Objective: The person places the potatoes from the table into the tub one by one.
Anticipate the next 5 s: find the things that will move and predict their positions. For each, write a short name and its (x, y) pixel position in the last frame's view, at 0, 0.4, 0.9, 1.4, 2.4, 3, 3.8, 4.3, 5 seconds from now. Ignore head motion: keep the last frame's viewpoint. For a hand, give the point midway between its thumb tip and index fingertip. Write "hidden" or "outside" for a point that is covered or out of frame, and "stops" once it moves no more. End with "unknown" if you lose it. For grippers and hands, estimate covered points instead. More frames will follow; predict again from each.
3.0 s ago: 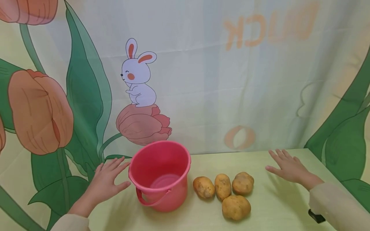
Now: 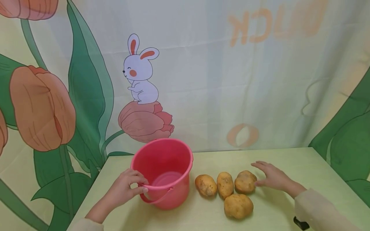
round brown potato: (246, 182) (246, 182) (246, 182) (245, 183) (245, 183) (246, 181) (246, 175) (244, 173) (242, 170)
right hand: (248, 169) (245, 171) (244, 173) (242, 174) (241, 175) (243, 174) (242, 168) (240, 166) (238, 163)

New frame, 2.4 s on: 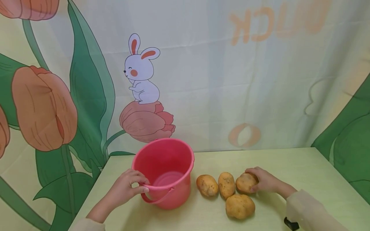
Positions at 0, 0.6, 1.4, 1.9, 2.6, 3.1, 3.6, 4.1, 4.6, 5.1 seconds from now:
round brown potato: (246, 184) (248, 182) (248, 175) (245, 174) (243, 170) (241, 168) (239, 164) (237, 159) (234, 156) (230, 154)
right hand: (243, 176) (244, 174) (244, 169) (242, 166) (240, 163) (238, 161) (236, 158) (235, 153) (232, 150) (228, 148)

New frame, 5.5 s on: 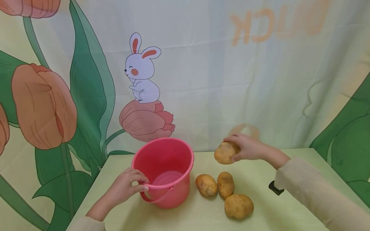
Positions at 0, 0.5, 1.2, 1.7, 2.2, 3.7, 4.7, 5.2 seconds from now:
round brown potato: (226, 153) (222, 150) (216, 151) (209, 150) (203, 150) (183, 156) (176, 161) (173, 164)
right hand: (225, 147) (220, 145) (214, 145) (208, 144) (201, 145) (183, 151) (176, 155) (174, 158)

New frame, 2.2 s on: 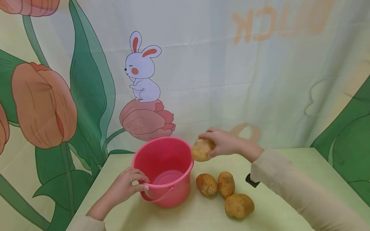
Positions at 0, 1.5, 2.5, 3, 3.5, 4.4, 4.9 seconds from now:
round brown potato: (203, 150) (183, 156) (176, 161) (174, 163) (171, 166) (167, 170) (165, 172)
right hand: (202, 144) (183, 150) (176, 155) (175, 158) (172, 160) (167, 164) (166, 166)

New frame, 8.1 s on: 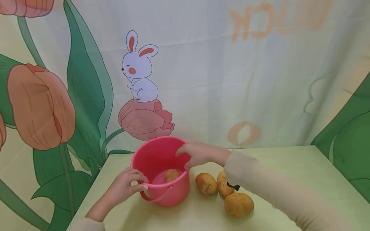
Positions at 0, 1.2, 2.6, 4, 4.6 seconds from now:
right hand: (181, 159) (198, 154) (211, 165) (217, 172) (219, 174)

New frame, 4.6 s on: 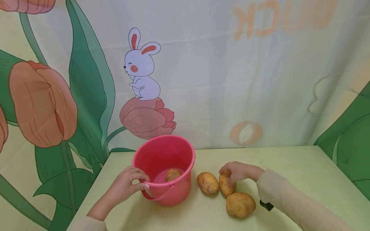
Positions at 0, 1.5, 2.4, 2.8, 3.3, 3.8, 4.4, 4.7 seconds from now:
oblong yellow potato: (227, 184) (228, 183) (227, 181) (228, 177) (227, 170) (226, 165) (224, 162) (222, 158)
right hand: (221, 174) (224, 175) (224, 173) (225, 170) (224, 164) (222, 159) (220, 156) (218, 152)

